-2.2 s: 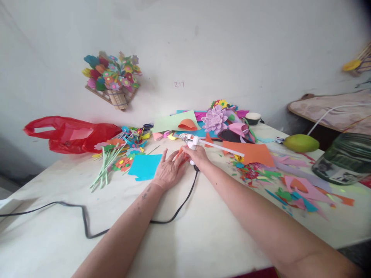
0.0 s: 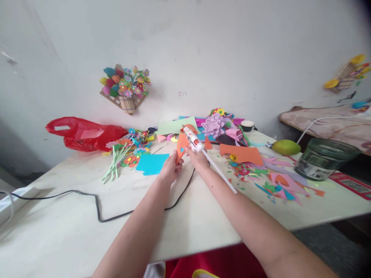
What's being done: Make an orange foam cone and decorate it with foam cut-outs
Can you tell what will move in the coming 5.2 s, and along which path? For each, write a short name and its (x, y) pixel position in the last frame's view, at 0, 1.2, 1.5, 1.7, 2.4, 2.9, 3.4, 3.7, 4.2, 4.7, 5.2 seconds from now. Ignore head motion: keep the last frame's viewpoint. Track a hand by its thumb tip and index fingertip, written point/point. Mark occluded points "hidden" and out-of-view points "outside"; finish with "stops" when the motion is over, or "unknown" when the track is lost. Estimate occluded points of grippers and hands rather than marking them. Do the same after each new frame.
orange foam cone with blue dots: (182, 145) (183, 145) (184, 149) (178, 152) (173, 147) (175, 147) (167, 145) stops
white hot glue gun: (194, 141) (210, 138) (208, 138) (203, 139) (192, 142) (193, 143) (190, 145) (188, 147) (187, 150) stops
left hand: (177, 147)/(180, 156) (180, 153)/(179, 157) (182, 155)/(183, 157) (176, 149)/(183, 154) (176, 151)/(176, 151) (181, 154)/(179, 152) (174, 153)/(171, 151) stops
right hand: (186, 146)/(189, 147) (196, 138)/(199, 136) (194, 140)/(198, 136) (190, 141)/(193, 138) (182, 150)/(187, 147) (183, 151)/(188, 150) unknown

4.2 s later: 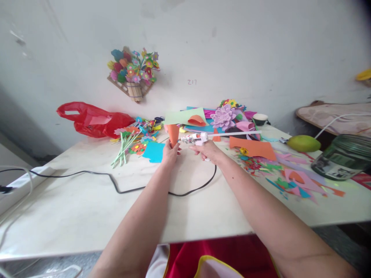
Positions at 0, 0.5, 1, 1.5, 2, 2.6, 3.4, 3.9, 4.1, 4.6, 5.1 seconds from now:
orange foam cone with blue dots: (173, 134) (174, 134) (174, 134) (174, 134) (174, 134) (174, 135) (172, 134) (173, 132) (176, 133) (184, 138) (191, 146)
white hot glue gun: (197, 139) (197, 139) (197, 140) (197, 139) (197, 140) (202, 136) (200, 136) (191, 149) (190, 147) (193, 146) hidden
left hand: (180, 144)/(177, 140) (181, 144)/(177, 140) (180, 144)/(177, 140) (180, 144)/(177, 139) (181, 144)/(178, 139) (180, 146)/(178, 140) (176, 143)/(175, 141) (179, 137)/(179, 142) (181, 139)/(183, 140) (187, 145)/(188, 146) (192, 158)/(190, 156)
right hand: (188, 148)/(194, 148) (188, 148)/(194, 149) (189, 148)/(194, 149) (191, 148)/(194, 149) (189, 149)/(195, 150) (193, 144)/(198, 146) (205, 145)/(204, 137) (194, 151)/(194, 145) (195, 149)/(196, 145) (199, 136)/(201, 127) unknown

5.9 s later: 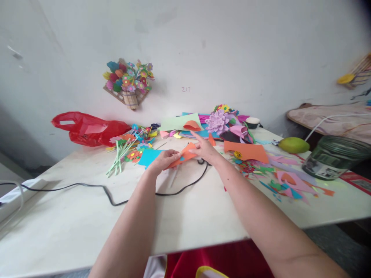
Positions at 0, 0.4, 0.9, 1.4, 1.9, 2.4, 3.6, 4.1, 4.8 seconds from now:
orange foam cone with blue dots: (186, 154) (183, 152) (186, 147) (185, 150) (183, 147) (184, 148) (176, 145) (180, 146) (179, 147)
left hand: (183, 154)/(181, 158) (182, 152)/(180, 157) (186, 148)/(182, 148) (184, 148)/(181, 155) (180, 146)/(176, 152) (181, 147)/(178, 153) (175, 144)/(174, 151) stops
right hand: (189, 151)/(187, 135) (189, 144)/(193, 130) (187, 142)/(186, 146) (186, 143)/(186, 147) (180, 149)/(184, 154) (181, 149)/(184, 152) (188, 145)/(188, 150) (182, 148)/(184, 153) (182, 148)/(185, 155)

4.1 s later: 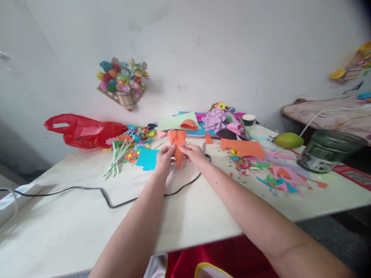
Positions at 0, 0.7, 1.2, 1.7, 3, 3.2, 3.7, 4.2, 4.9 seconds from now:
orange foam cone with blue dots: (177, 145) (176, 147) (179, 148) (179, 149) (168, 146) (170, 144) (165, 151) (165, 149) (166, 146)
left hand: (175, 145)/(174, 151) (173, 144)/(171, 152) (176, 144)/(175, 152) (177, 145)/(175, 152) (147, 144)/(155, 149) (146, 146)/(150, 150) (149, 139)/(164, 139) (148, 138)/(160, 138) unknown
right hand: (179, 147)/(182, 152) (178, 147)/(182, 154) (180, 147)/(183, 153) (178, 148)/(182, 153) (174, 154)/(180, 160) (175, 153)/(180, 158) (171, 159)/(176, 165) (171, 164)/(174, 164) (179, 154)/(180, 156)

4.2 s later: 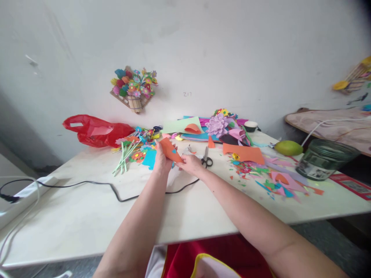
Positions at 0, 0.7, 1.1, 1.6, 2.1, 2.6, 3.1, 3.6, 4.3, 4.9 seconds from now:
orange foam cone with blue dots: (170, 151) (172, 148) (173, 152) (174, 153) (176, 155) (176, 155) (177, 156) (175, 149) (174, 141) (163, 149)
right hand: (176, 164)/(178, 165) (183, 156)/(184, 157) (185, 156)/(185, 157) (184, 159)/(184, 155) (181, 160)/(183, 154) (182, 160)/(184, 157) (182, 163)/(183, 155) (183, 157)/(187, 155) (181, 154)/(182, 157) (173, 165)/(175, 166)

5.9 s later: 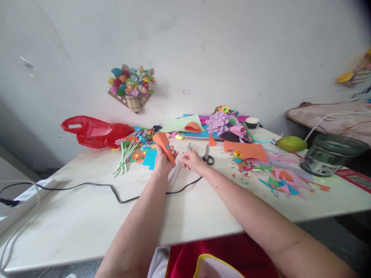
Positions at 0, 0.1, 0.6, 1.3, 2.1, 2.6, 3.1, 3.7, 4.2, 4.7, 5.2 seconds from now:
orange foam cone with blue dots: (165, 147) (164, 147) (167, 144) (166, 138) (165, 138) (170, 140) (171, 140) (170, 140) (173, 141) (175, 141) (176, 141)
left hand: (155, 144)/(169, 144) (155, 143)/(169, 144) (158, 142)/(173, 144) (178, 149)/(177, 147) (173, 144)/(173, 154) (161, 143)/(175, 153) (163, 143)/(176, 153) (163, 143)/(176, 153) (165, 143)/(177, 154) (170, 142)/(178, 154) (170, 144)/(178, 154)
right hand: (176, 159)/(182, 162) (174, 161)/(182, 163) (174, 163)/(179, 169) (179, 162)/(180, 164) (183, 155)/(183, 159) (181, 155)/(183, 160) (183, 156)/(182, 155) (188, 153)/(181, 153) (184, 153)/(181, 154) (185, 149)/(187, 157) (183, 155)/(176, 146)

